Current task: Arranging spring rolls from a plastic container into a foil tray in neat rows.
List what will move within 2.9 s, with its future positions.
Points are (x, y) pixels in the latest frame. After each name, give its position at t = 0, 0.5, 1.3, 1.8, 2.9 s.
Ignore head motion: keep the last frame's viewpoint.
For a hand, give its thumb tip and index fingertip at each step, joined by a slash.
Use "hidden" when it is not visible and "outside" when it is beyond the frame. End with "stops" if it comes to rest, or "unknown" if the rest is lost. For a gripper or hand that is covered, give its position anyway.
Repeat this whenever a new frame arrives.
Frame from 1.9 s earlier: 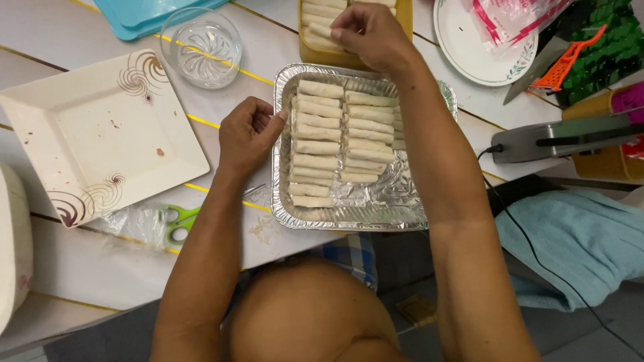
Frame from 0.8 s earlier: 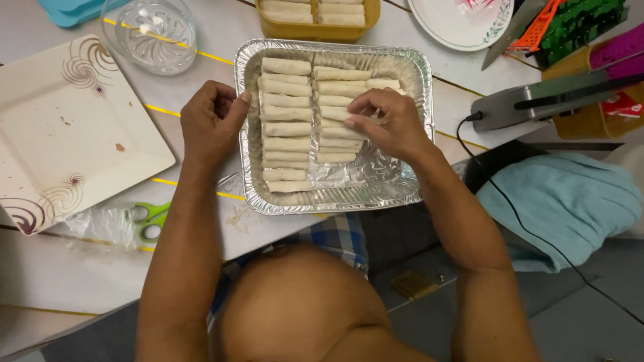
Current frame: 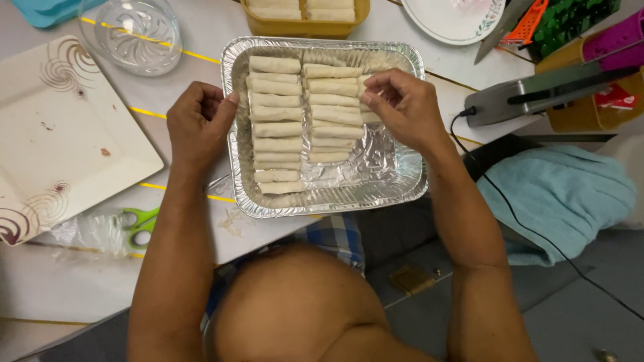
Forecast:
right hand: (365, 95)/(366, 88) (267, 12)/outside (258, 12)/(276, 33) (279, 4)/(299, 30) outside

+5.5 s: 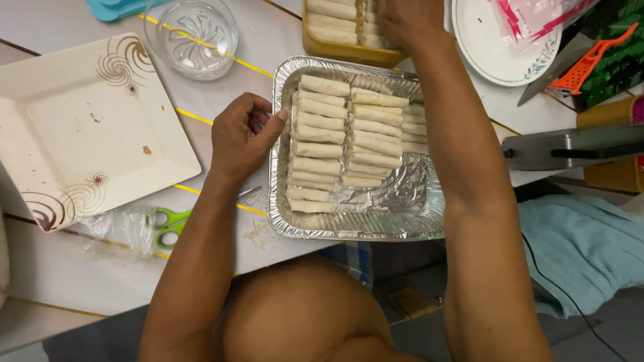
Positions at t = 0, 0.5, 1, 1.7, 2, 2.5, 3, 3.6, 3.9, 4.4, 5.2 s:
pale spring roll: hidden hidden (396, 43) (374, 153) (367, 191) stops

